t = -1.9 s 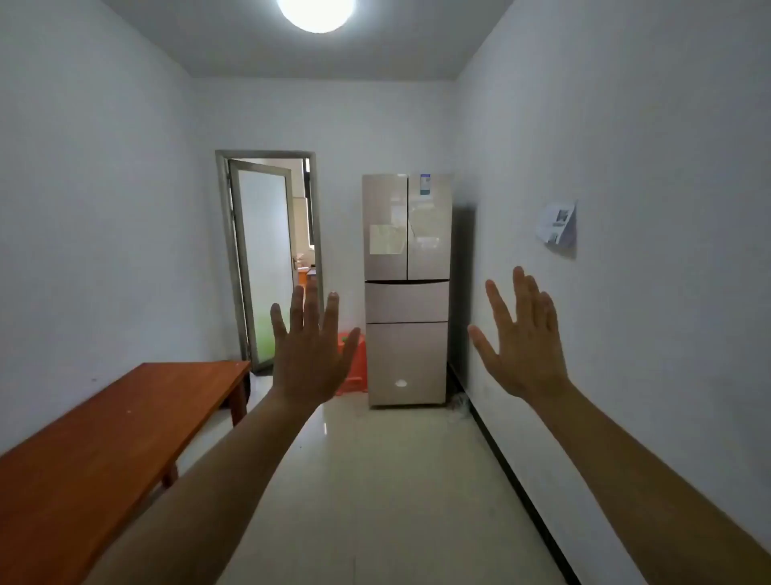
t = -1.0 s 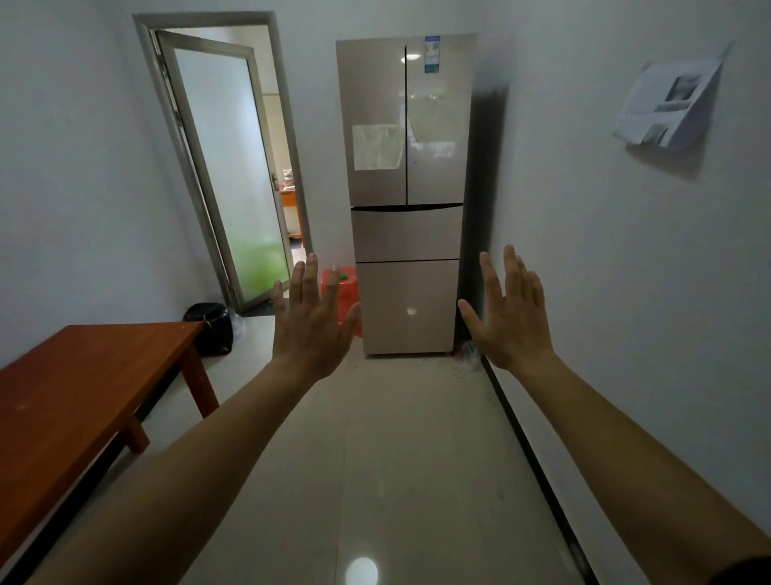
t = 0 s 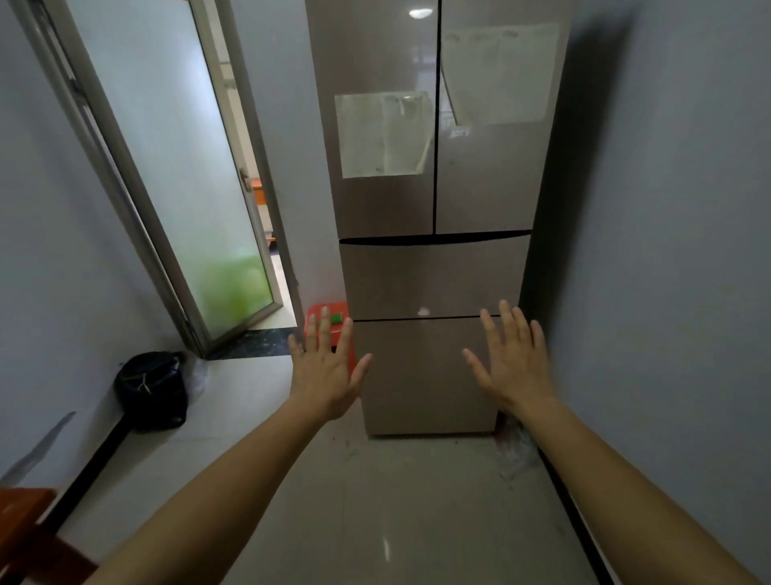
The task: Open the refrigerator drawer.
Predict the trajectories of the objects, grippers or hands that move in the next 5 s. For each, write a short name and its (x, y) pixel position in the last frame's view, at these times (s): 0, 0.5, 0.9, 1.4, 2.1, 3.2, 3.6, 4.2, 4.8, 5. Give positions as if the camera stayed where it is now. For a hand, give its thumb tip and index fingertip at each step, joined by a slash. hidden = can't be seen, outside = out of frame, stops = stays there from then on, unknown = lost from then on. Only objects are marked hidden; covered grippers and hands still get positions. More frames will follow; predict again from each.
refrigerator middle door: (431, 279) (431, 279) (431, 279) (430, 274) (437, 271) (570, 321) (587, 323) (503, 268) stops
left hand: (369, 352)/(345, 314) (352, 269)/(333, 252) (351, 245)/(337, 239) (350, 237)/(347, 250) (365, 271)/(357, 279) (567, 316)/(603, 288) (474, 313)/(483, 291) (405, 274)/(401, 272) (408, 261)/(410, 260) (404, 258)/(409, 264)
right hand: (467, 349)/(488, 310) (408, 272)/(418, 251) (385, 259)/(391, 239) (378, 268)/(392, 250) (406, 273)/(412, 267) (640, 324)/(649, 310) (555, 315)/(575, 290) (438, 274)/(445, 271) (439, 266)/(446, 262) (445, 259)/(443, 258)

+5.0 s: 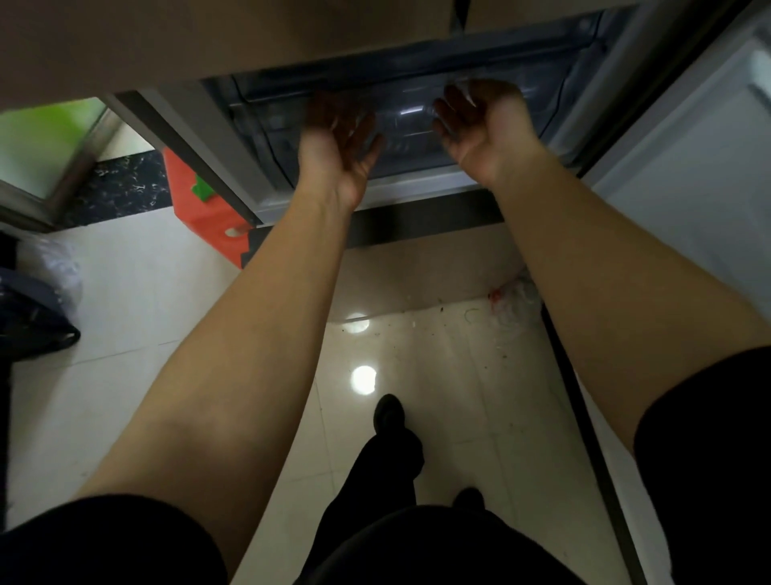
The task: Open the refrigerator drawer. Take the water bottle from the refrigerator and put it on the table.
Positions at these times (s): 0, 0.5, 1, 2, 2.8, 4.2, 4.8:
clear plastic refrigerator drawer: (407, 127) (419, 136) (426, 161) (432, 225) (441, 222) stops
water bottle with red label: hidden hidden hidden (362, 253) (362, 253) (382, 221) (409, 198)
water bottle with red label: hidden hidden hidden (462, 256) (463, 230) (515, 223) (498, 204)
water bottle with red label: hidden hidden hidden (371, 204) (383, 197) (383, 190) (383, 190)
left hand: (334, 102)/(353, 107) (358, 115)/(362, 135) (359, 150)/(360, 175) (358, 257)/(383, 286) (387, 242)/(349, 223) (380, 161)/(318, 138) (424, 150)/(405, 140)
right hand: (465, 91)/(460, 85) (465, 95)/(458, 114) (480, 132)/(468, 155) (516, 228)/(530, 256) (443, 230)/(438, 199) (497, 235)/(520, 198) (495, 212)/(522, 184)

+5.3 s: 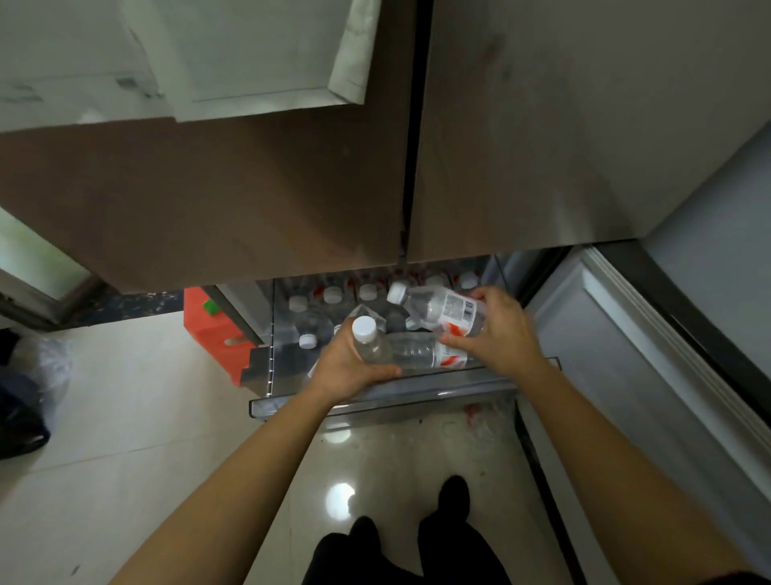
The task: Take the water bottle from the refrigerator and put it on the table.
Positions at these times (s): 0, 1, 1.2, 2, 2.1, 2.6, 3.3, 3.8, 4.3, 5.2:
water bottle with red label: (371, 349) outside hidden hidden hidden hidden hidden hidden hidden hidden
water bottle with red label: (441, 309) (232, 428) outside hidden hidden hidden hidden hidden hidden hidden
left hand: (404, 372)/(374, 328) outside unknown
right hand: (438, 338)/(473, 297) (215, 484)/(220, 372) outside unknown

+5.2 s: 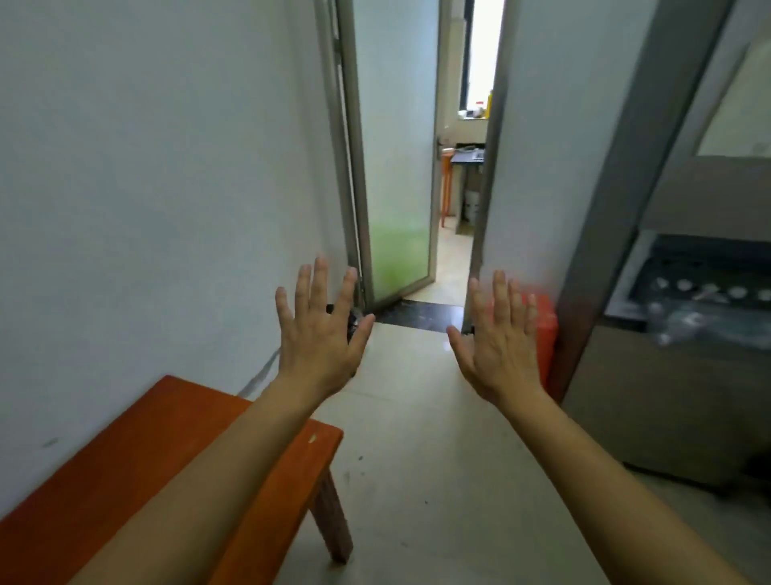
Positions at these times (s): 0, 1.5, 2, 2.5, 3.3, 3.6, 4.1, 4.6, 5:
water bottle with red label: (724, 301) (724, 301) (703, 311) (704, 310) (761, 294) (749, 293) (751, 296) (756, 249) (689, 256)
water bottle with red label: hidden outside (769, 324) (761, 333) outside outside outside outside (724, 255)
left hand: (369, 315)/(347, 271) (742, 284)/(716, 260) (708, 324)/(683, 317) (698, 325)/(673, 310) (762, 292)/(742, 268) (752, 294)/(724, 268) (768, 302)/(751, 281) outside/(737, 228) (703, 251)/(666, 226)
right hand: (455, 327)/(479, 283) outside outside outside outside outside outside outside (734, 253)/(735, 217)

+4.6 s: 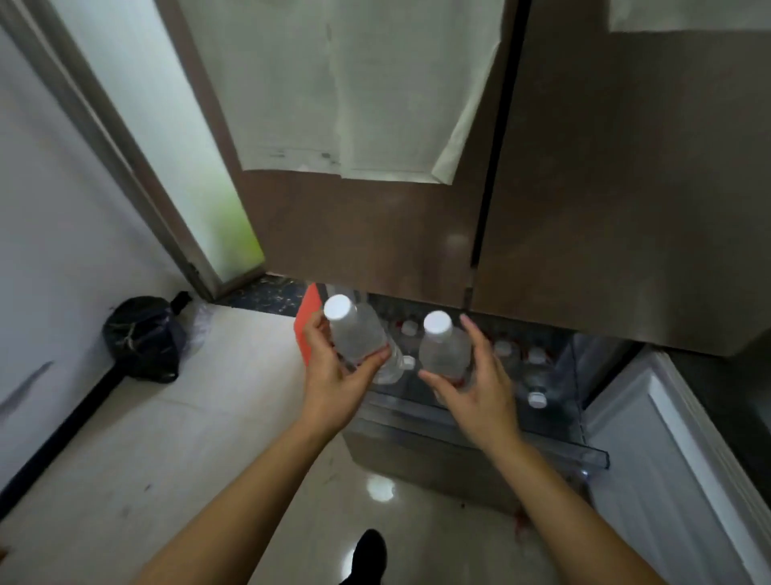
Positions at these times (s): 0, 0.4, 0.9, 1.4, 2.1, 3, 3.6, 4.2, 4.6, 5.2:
water bottle with red label: (363, 340) (69, 433) outside hidden outside outside outside outside hidden hidden
water bottle with red label: (443, 350) (245, 380) outside outside outside outside outside outside outside hidden
left hand: (390, 353)/(334, 303) (89, 427)/outside outside unknown
right hand: (419, 376)/(461, 316) (184, 413)/(228, 322) outside outside outside outside outside outside outside outside

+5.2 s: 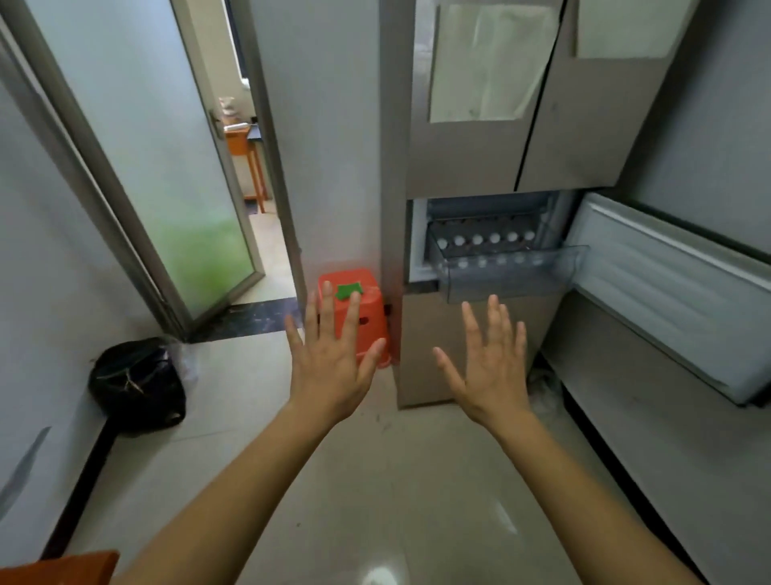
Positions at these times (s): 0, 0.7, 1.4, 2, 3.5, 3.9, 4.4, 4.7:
water bottle with red label: hidden hidden hidden (472, 256) (491, 240) (490, 246) (481, 214) (464, 214)
water bottle with red label: hidden hidden hidden (505, 253) (522, 235) (517, 242) (513, 217) (498, 210)
left hand: (378, 338)/(351, 293) (524, 254)/(508, 227) (507, 231)/(488, 219) (483, 245)/(482, 232) (499, 234)/(487, 232) (504, 251)/(487, 240) (493, 214)/(473, 203) (471, 213)/(447, 199)
right hand: (440, 350)/(471, 306) (580, 260)/(608, 240) (519, 234)/(522, 226) (493, 245)/(485, 237) (517, 239)/(519, 226) (513, 250)/(517, 234) (507, 225)/(511, 203) (496, 225)/(499, 192)

